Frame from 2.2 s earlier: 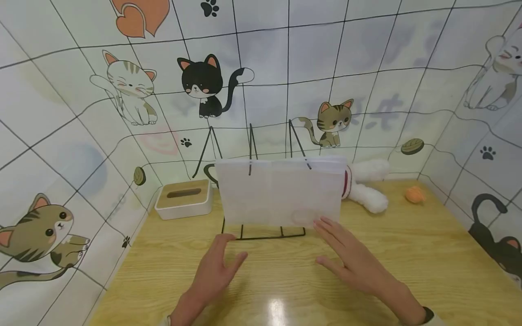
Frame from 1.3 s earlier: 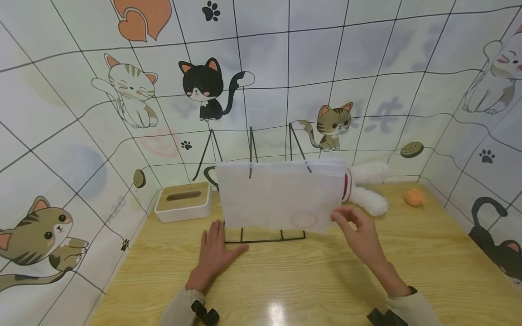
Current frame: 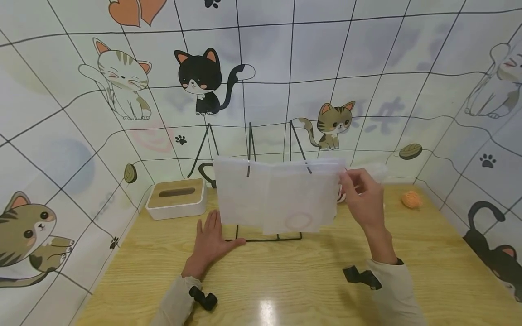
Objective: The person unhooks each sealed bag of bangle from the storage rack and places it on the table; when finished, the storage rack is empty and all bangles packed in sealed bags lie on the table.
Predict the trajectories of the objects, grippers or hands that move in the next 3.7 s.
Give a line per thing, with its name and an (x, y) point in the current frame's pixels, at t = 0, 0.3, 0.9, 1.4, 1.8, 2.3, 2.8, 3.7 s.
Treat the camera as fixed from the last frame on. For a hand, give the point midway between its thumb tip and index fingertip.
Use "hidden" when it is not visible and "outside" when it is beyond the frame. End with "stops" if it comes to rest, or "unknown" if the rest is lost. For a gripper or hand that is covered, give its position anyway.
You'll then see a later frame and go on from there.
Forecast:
white sealed bag with bangle: (303, 199) (304, 200) (310, 201) (315, 204) (322, 204) (333, 207) (359, 218) (423, 233)
right hand: (345, 177) (345, 179) (346, 179) (348, 175) (353, 175) (371, 173) (399, 180) (463, 196)

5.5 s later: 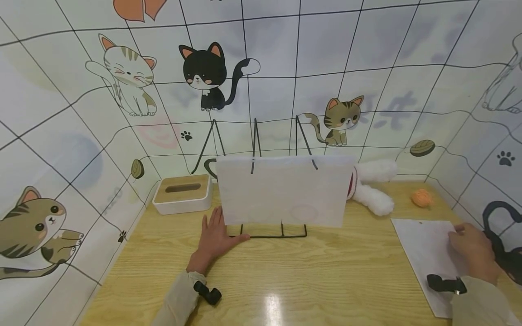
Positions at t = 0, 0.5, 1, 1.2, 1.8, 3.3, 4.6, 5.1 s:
right hand: (462, 235) (462, 236) (462, 235) (462, 227) (458, 209) (402, 183) (369, 178) (364, 170)

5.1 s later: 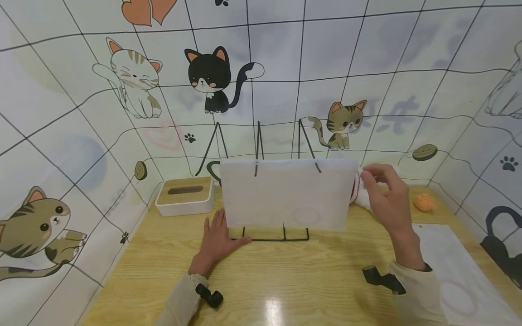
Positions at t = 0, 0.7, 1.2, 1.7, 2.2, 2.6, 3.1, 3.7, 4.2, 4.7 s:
right hand: (367, 173) (362, 175) (360, 177) (360, 178) (359, 180) (350, 187) (346, 185) (352, 182) (351, 181) (358, 182)

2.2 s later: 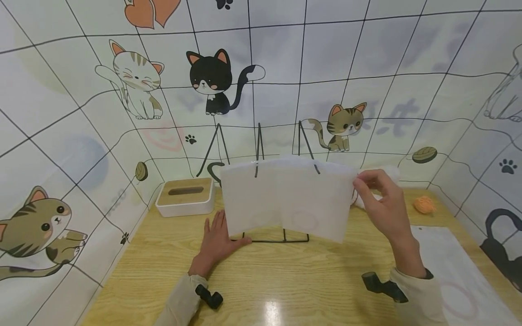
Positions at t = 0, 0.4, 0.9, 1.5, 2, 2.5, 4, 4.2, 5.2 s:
white sealed bag with bangle: (316, 199) (314, 197) (315, 193) (317, 195) (317, 196) (322, 198) (335, 212) (337, 213) (347, 225)
right hand: (359, 182) (350, 188) (346, 187) (352, 183) (351, 183) (358, 184) (374, 186) (377, 186) (386, 198)

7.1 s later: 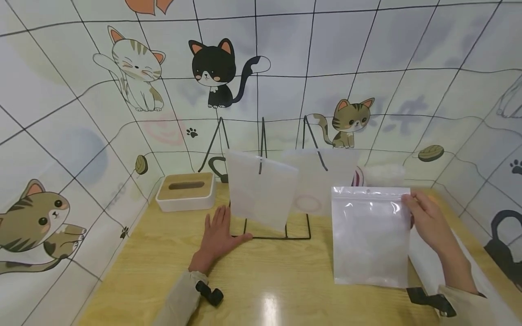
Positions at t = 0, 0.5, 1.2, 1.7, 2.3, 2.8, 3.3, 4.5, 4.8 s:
white sealed bag with bangle: (371, 235) (370, 245) (372, 258) (374, 263) (373, 267) (371, 268) (372, 268) (366, 270) (366, 270)
right hand: (408, 198) (399, 208) (393, 219) (393, 225) (392, 230) (389, 231) (389, 227) (379, 203) (387, 193)

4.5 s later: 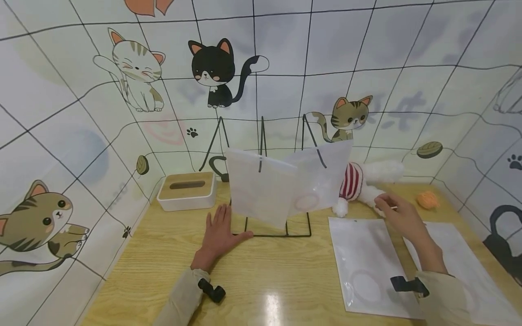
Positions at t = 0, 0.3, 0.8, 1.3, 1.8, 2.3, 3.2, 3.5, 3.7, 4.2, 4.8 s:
white sealed bag with bangle: (316, 179) (316, 179) (316, 179) (316, 179) (318, 181) (319, 182) (320, 188) (319, 188) (319, 190) (325, 199) (331, 204)
right hand: (379, 200) (386, 190) (383, 173) (361, 162) (353, 168) (348, 167) (344, 170) (342, 168) (341, 170) (353, 173) (357, 173)

